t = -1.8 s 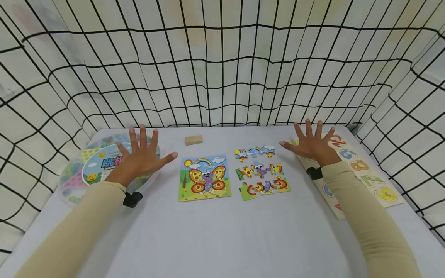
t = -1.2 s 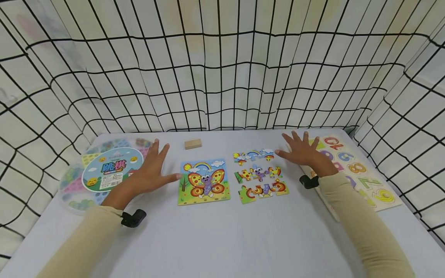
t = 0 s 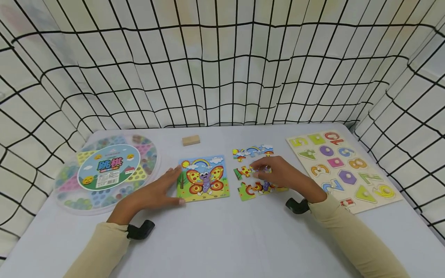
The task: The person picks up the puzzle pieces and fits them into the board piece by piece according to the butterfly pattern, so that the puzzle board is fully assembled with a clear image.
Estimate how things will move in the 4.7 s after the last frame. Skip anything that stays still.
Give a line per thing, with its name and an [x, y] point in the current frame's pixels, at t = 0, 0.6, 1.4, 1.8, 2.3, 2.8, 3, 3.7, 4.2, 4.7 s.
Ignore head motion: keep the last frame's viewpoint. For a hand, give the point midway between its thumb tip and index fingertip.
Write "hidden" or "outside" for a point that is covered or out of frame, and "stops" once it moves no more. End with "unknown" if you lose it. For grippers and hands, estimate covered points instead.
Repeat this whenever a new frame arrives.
green corner jigsaw piece with grass and left wing: [246, 192] [246, 192] [246, 192] [247, 192] [249, 191] [249, 194] [249, 193] [248, 193] [242, 191] [229, 186]
right hand: [245, 172] [236, 187] [235, 187] [237, 190] [239, 186] [239, 188] [239, 187] [238, 188] [231, 182] [219, 178]

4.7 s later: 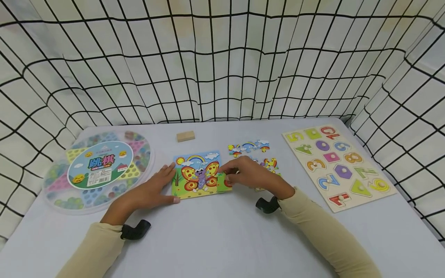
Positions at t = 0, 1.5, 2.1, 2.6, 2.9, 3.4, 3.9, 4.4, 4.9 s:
green corner jigsaw piece with grass and left wing: [225, 183] [192, 184] [187, 183] [186, 185] [185, 186] stops
right hand: [214, 175] [183, 175] [178, 175] [178, 177] [177, 183] [175, 184] [180, 173] [203, 166] [226, 166]

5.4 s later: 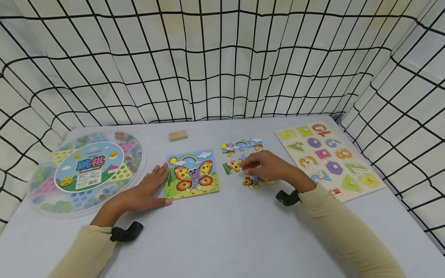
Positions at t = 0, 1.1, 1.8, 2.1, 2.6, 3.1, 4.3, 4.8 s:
jigsaw piece with purple butterfly tail: [252, 181] [251, 181] [250, 182] [251, 182] [252, 183] [251, 181] [232, 179] [224, 180]
right hand: [234, 170] [243, 178] [243, 180] [243, 181] [244, 180] [243, 179] [225, 177] [217, 177]

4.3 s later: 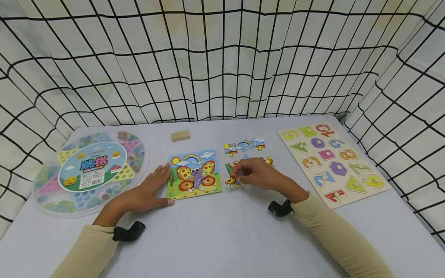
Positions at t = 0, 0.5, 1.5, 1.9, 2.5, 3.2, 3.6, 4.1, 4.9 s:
jigsaw piece with purple butterfly tail: [234, 180] [226, 181] [203, 182] [198, 183] [196, 184] stops
right hand: [227, 177] [219, 178] [193, 176] [189, 178] [185, 180] [183, 182] [182, 183] [182, 183] [194, 167]

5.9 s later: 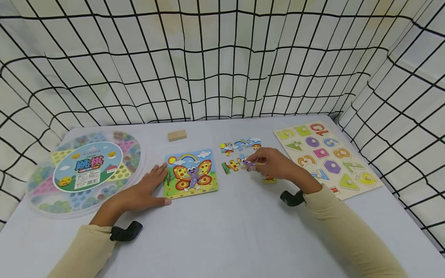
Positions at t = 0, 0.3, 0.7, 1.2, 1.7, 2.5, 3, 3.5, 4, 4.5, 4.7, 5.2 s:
corner jigsaw piece with red-orange right wing: [269, 180] [269, 180] [269, 180] [269, 176] [267, 179] [266, 181] [264, 180] [256, 179] [240, 179] [229, 180] [225, 180] [213, 180]
right hand: [242, 164] [255, 167] [261, 169] [260, 168] [256, 173] [257, 175] [254, 172] [244, 170] [229, 171] [219, 171] [214, 171] [203, 172]

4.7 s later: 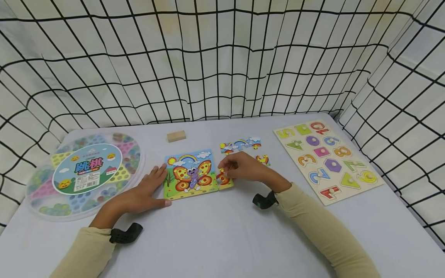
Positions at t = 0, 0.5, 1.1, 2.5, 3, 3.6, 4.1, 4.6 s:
corner jigsaw piece with red-orange right wing: [225, 180] [213, 180] [207, 180] [208, 182] stops
right hand: [214, 172] [203, 172] [197, 173] [195, 177] [195, 178] [197, 174] [203, 165] [217, 159]

